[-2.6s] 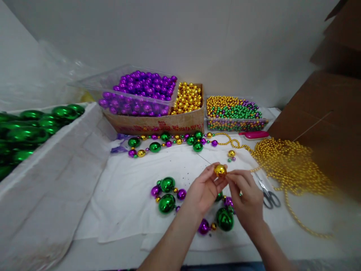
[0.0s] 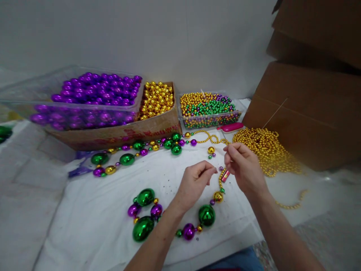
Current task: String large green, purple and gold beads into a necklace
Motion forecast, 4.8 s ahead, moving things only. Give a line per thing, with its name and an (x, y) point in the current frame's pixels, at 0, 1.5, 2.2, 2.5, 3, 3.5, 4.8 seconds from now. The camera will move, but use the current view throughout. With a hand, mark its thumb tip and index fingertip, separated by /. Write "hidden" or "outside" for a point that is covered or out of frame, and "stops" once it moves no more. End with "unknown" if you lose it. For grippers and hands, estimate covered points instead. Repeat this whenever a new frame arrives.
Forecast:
long beading needle: (223, 134) (210, 171) (200, 180) (201, 180) (202, 181) (197, 180) (196, 158)
small purple bead: (221, 169) (187, 168) (183, 173) (183, 173) (184, 173) (192, 175) (192, 156)
left hand: (215, 169)/(217, 176) (186, 167)/(191, 166) (181, 173)/(184, 170) (182, 173)/(184, 170) (183, 174)/(186, 171) (191, 176)/(191, 175) (191, 158)/(190, 153)
right hand: (230, 147)/(227, 151) (231, 173)/(233, 177) (218, 188)/(217, 190) (220, 188)/(219, 191) (219, 191)/(217, 191) (212, 192)/(209, 194) (210, 165)/(210, 166)

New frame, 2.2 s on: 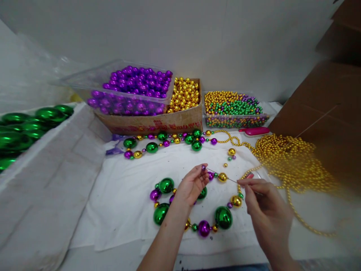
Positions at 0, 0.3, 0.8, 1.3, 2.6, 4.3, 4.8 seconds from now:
large gold bead: (222, 178) (222, 178) (222, 178) (222, 178) (222, 178) (220, 144) (226, 148)
long beading needle: (227, 178) (228, 178) (228, 180) (222, 177) (225, 155) hidden hidden
small purple bead: (204, 168) (204, 168) (205, 168) (214, 171) (220, 152) hidden hidden
partly strung green, purple and gold necklace: (204, 228) (204, 228) (204, 228) (204, 228) (204, 228) (198, 225) (201, 221)
left hand: (203, 168)/(205, 165) (203, 168)/(206, 165) (204, 169)/(207, 166) (214, 172)/(213, 171) (220, 154)/(218, 149) (168, 200)/(169, 202) (150, 202)/(155, 204)
right hand: (247, 190)/(245, 192) (249, 191)/(248, 194) (247, 193)/(246, 193) (238, 193)/(236, 194) (239, 165)/(238, 166) outside/(236, 31) unknown

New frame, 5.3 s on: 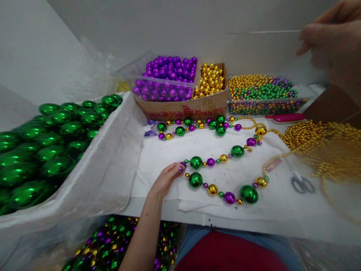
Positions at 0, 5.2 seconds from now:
large gold bead: (261, 130) (269, 150)
long beading needle: (265, 32) (319, 71)
left hand: (181, 166)/(184, 168) (183, 156)/(182, 156)
right hand: (303, 30)/(301, 50) outside/(354, 81)

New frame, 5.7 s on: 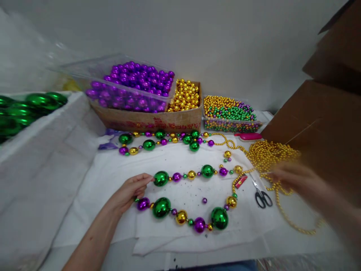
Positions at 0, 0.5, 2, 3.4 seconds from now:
long beading needle: (251, 170) hidden hidden (199, 189)
left hand: (153, 179)/(152, 182) (156, 182)/(155, 186) (129, 183)/(126, 188) (182, 156)/(183, 158)
right hand: (257, 174)/(256, 180) (176, 184)/(173, 173) (179, 174)/(178, 175) outside

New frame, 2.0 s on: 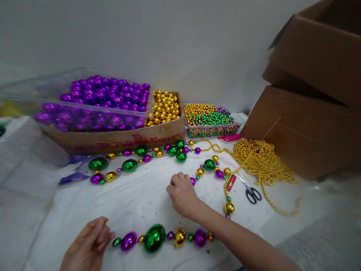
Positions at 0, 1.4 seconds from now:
left hand: (112, 219)/(108, 226) (171, 172)/(173, 175)
right hand: (171, 192)/(170, 194) outside

